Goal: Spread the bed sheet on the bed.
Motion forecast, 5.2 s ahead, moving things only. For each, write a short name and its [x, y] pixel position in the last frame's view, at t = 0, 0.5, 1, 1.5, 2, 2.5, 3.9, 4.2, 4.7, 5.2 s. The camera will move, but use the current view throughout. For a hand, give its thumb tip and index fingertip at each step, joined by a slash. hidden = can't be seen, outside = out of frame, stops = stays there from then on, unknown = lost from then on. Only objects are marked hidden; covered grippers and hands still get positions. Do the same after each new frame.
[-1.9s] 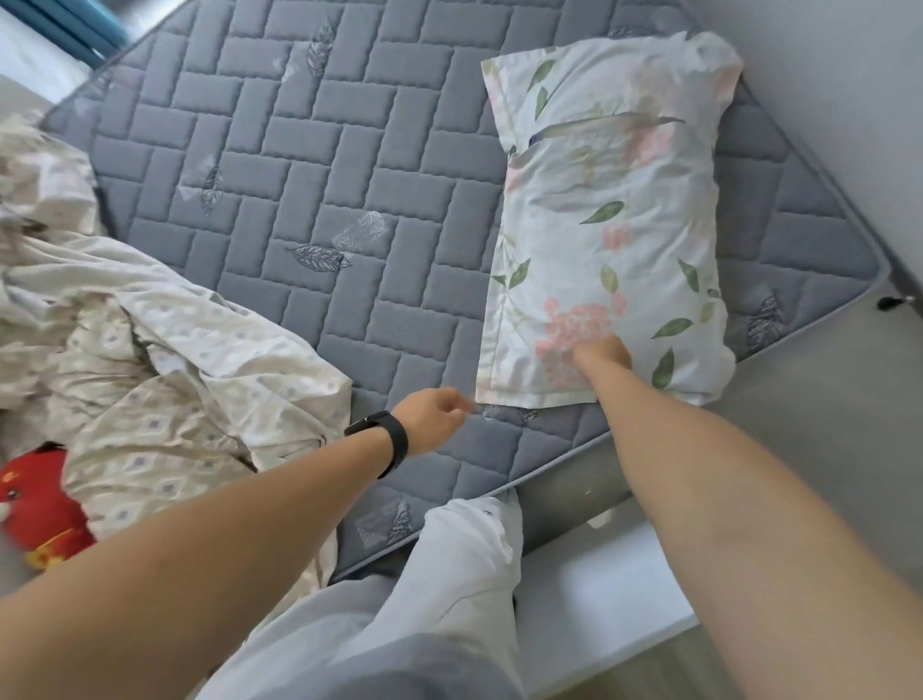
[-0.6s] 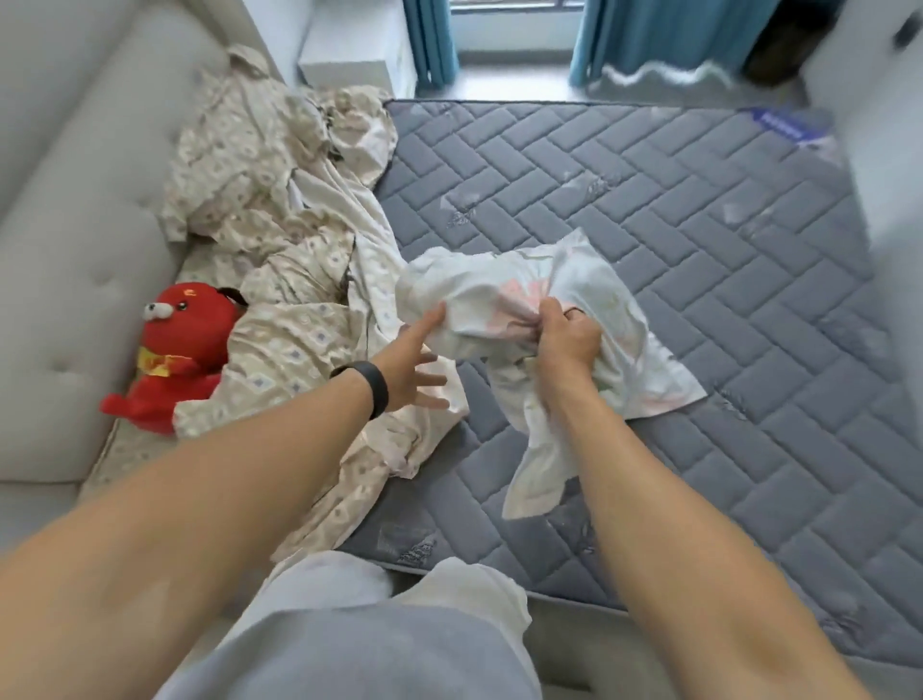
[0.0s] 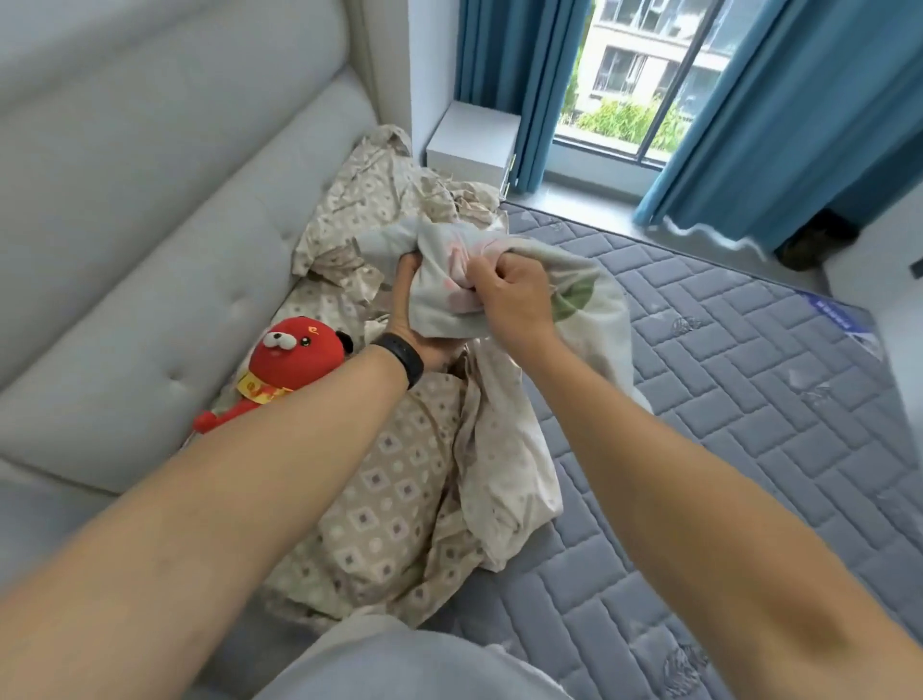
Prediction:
white floral pillow: [534, 296] [264, 311] [257, 374] stops
beige patterned bed sheet: [469, 397] [469, 397] [469, 397] [469, 397] [469, 397] [469, 397] [474, 382] [480, 383] [495, 375] [539, 407]
left hand: [424, 248]/[469, 270] [88, 258]/[95, 277] [366, 333]/[379, 328] [589, 385]/[600, 377] [681, 423]/[693, 425] [506, 431]/[516, 436] [432, 513]/[442, 511] [443, 521]/[452, 519] [528, 490]/[524, 498] [676, 550]/[663, 523]
right hand: [467, 270]/[486, 305] [225, 337]/[225, 368] [402, 365]/[395, 383] [594, 400]/[596, 416] [678, 426]/[679, 435] [550, 442]/[544, 447] [501, 513]/[513, 503] [498, 494]/[505, 512] [590, 523]/[566, 505] [739, 601]/[718, 595]

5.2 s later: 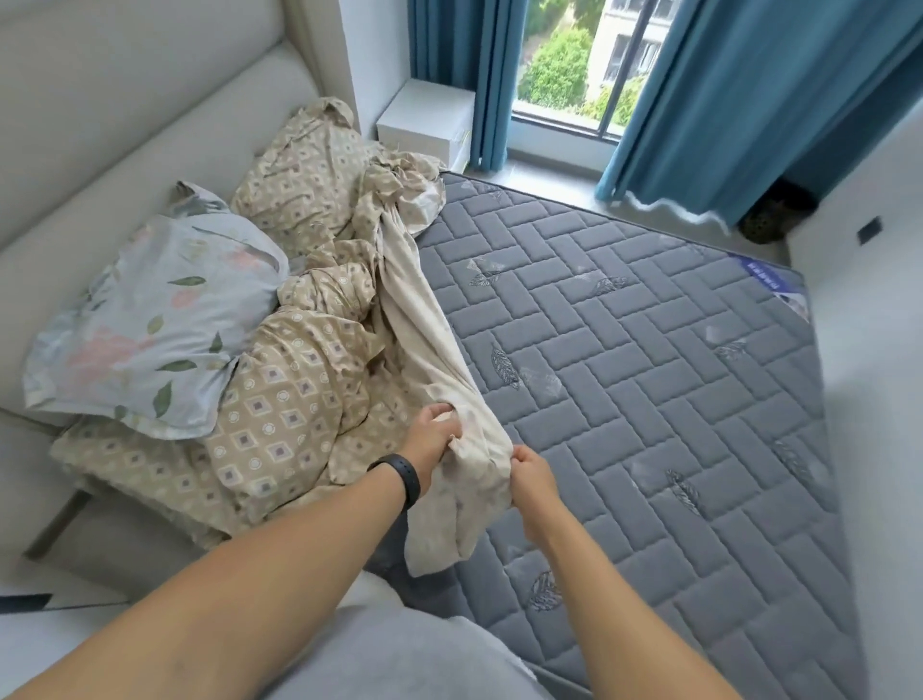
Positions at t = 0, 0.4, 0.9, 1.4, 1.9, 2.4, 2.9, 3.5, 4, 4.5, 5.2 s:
beige patterned bed sheet: [397, 332] [406, 346] [484, 396] [520, 442] [554, 549] [695, 632] outside outside outside outside outside
left hand: [459, 433]/[457, 413] [501, 457]/[500, 434] [647, 505]/[652, 476] [675, 607]/[657, 552] outside outside outside outside outside outside outside
right hand: [508, 474]/[492, 470] [544, 492]/[545, 486] [621, 523]/[607, 515] [705, 603]/[679, 589] [801, 675]/[773, 695] outside outside outside outside outside outside

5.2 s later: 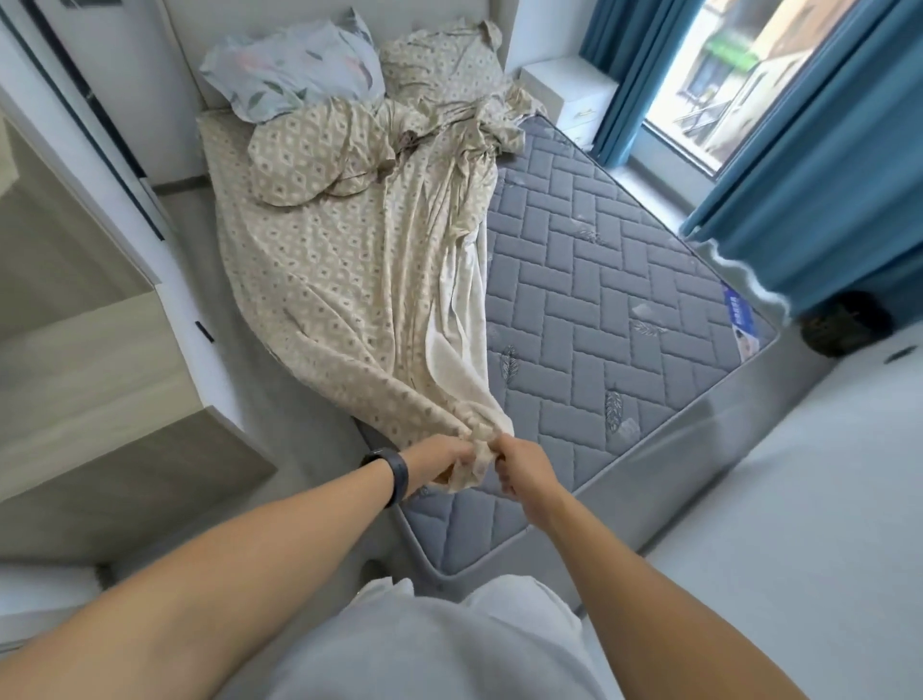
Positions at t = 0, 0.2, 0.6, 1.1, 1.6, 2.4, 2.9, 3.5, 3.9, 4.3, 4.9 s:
beige patterned bed sheet: [382, 267] [395, 266] [432, 281] [474, 271] [463, 257] [450, 266] [459, 271] [460, 278] [471, 265] [504, 262] [585, 239]
left hand: [480, 457]/[475, 464] [475, 467]/[467, 469] [508, 524]/[496, 515] [524, 508]/[501, 487] [481, 429]/[486, 421] [511, 448]/[503, 431] [514, 410]/[485, 420] [513, 434]/[501, 448] [538, 385]/[535, 366] [582, 407]/[581, 416] [616, 352]/[629, 356]
right hand: [495, 449]/[501, 457] [496, 448]/[502, 457] [482, 453]/[495, 458] [511, 448]/[531, 459] [501, 438]/[526, 455] [482, 372]/[497, 400] [484, 428]/[463, 417] [507, 367]/[518, 377] [530, 349]/[540, 364] [545, 338]/[547, 351] [613, 319]/[637, 325]

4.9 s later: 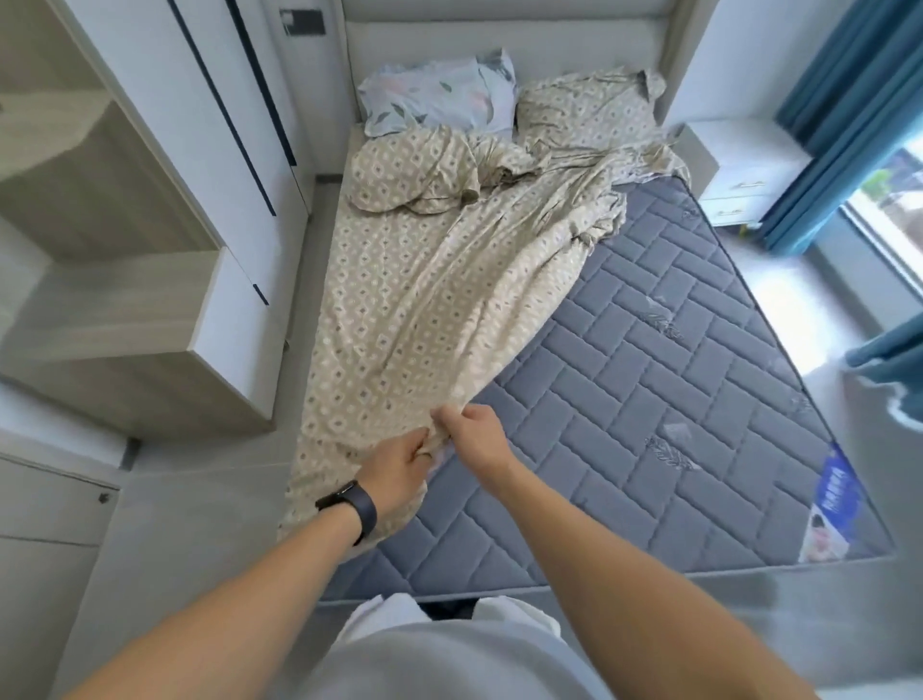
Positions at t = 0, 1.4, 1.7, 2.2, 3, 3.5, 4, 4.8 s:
beige patterned bed sheet: [433, 310] [574, 309] [570, 315] [651, 318] [753, 303] [692, 317] [728, 318] [882, 293]
left hand: [429, 452]/[427, 462] [616, 462]/[607, 469] [661, 430]/[674, 426] [748, 466]/[755, 469] [872, 439]/[830, 395] [848, 451]/[862, 448] [880, 405]/[892, 418] outside
right hand: [438, 412]/[459, 431] [628, 392]/[649, 395] [687, 408]/[703, 411] [740, 435]/[757, 440] [850, 372]/[873, 390] [828, 401]/[846, 408] [891, 381]/[911, 390] outside

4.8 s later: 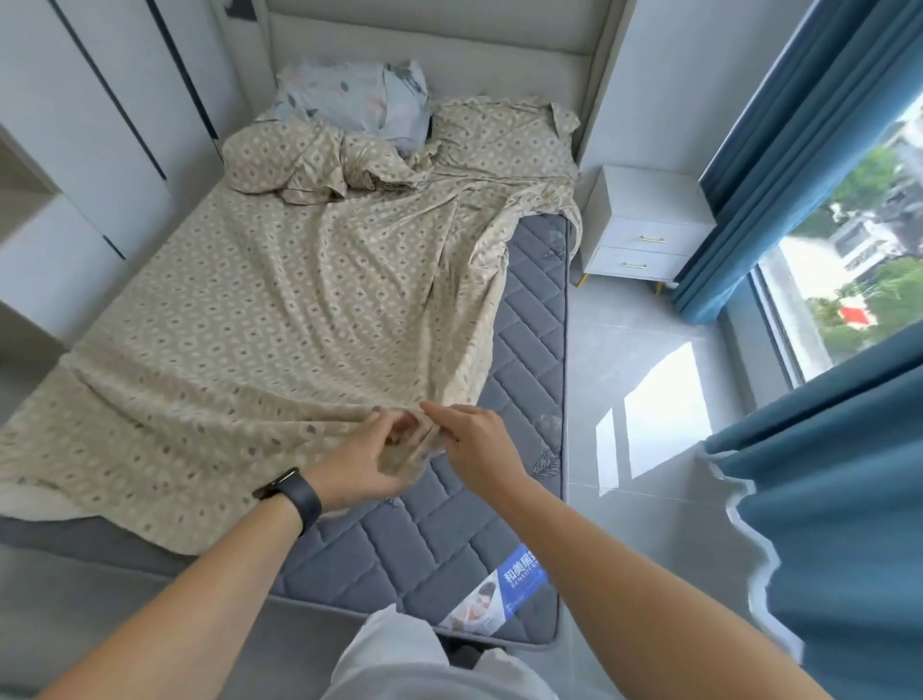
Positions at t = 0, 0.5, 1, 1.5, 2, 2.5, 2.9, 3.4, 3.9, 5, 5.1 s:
beige patterned bed sheet: [296, 332] [320, 326] [419, 309] [487, 347] [496, 356] [556, 354] [600, 357] [627, 408] [688, 395] [738, 405] [739, 415]
left hand: [415, 480]/[418, 433] [408, 418]/[415, 432] [417, 443]/[424, 438] [600, 493]/[588, 509] [658, 530]/[645, 531] [638, 517]/[655, 513] [660, 584]/[640, 565] [695, 620]/[677, 598] [805, 615]/[757, 584] outside outside
right hand: [451, 427]/[426, 404] [457, 414]/[484, 439] [572, 380]/[561, 379] [578, 468]/[586, 479] [602, 459]/[612, 476] [648, 465]/[642, 465] [676, 498]/[689, 495] [730, 525]/[735, 531] [781, 540]/[773, 539] [794, 624]/[828, 633] [799, 645]/[837, 656]

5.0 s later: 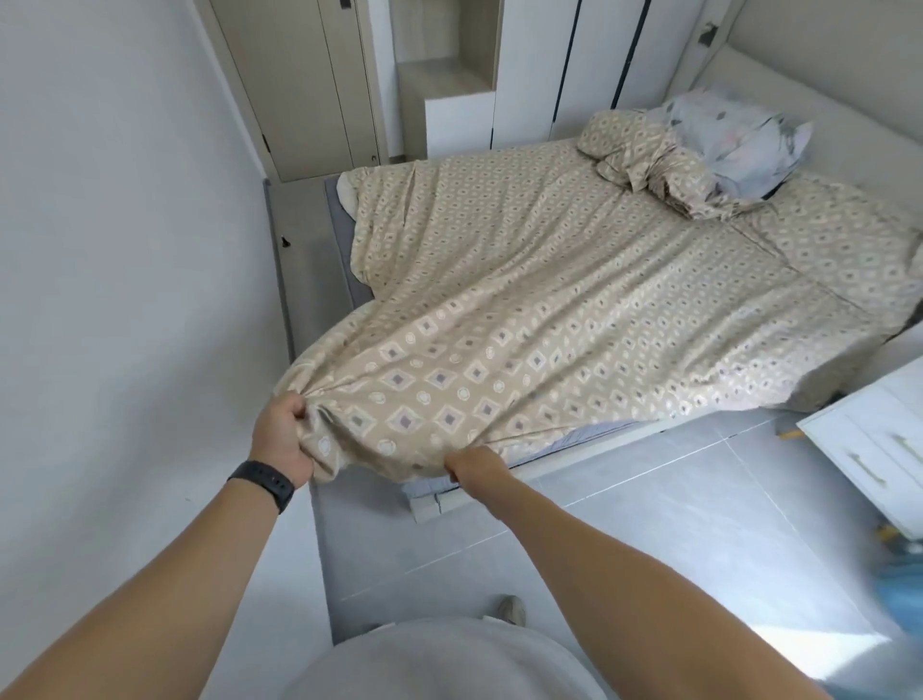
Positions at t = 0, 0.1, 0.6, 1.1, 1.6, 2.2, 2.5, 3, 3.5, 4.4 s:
beige patterned bed sheet: [555, 281] [551, 290] [535, 311] [533, 327] [557, 302] stops
left hand: [308, 405]/[320, 387] [305, 409]/[312, 392] [307, 429]/[311, 416] [337, 471]/[337, 474] [412, 460]/[423, 459] [451, 413]/[465, 414] [417, 364]/[429, 366] [372, 314]/[384, 314] [370, 272]/[378, 274] [354, 205]/[360, 209]
right hand: [454, 465]/[456, 475] [440, 471]/[442, 483] [471, 436]/[469, 453] [444, 450]/[441, 461] [480, 446]/[476, 457] [480, 398]/[478, 409] [447, 352]/[445, 362] [421, 301]/[417, 302] [405, 258]/[403, 260] [371, 201]/[371, 206]

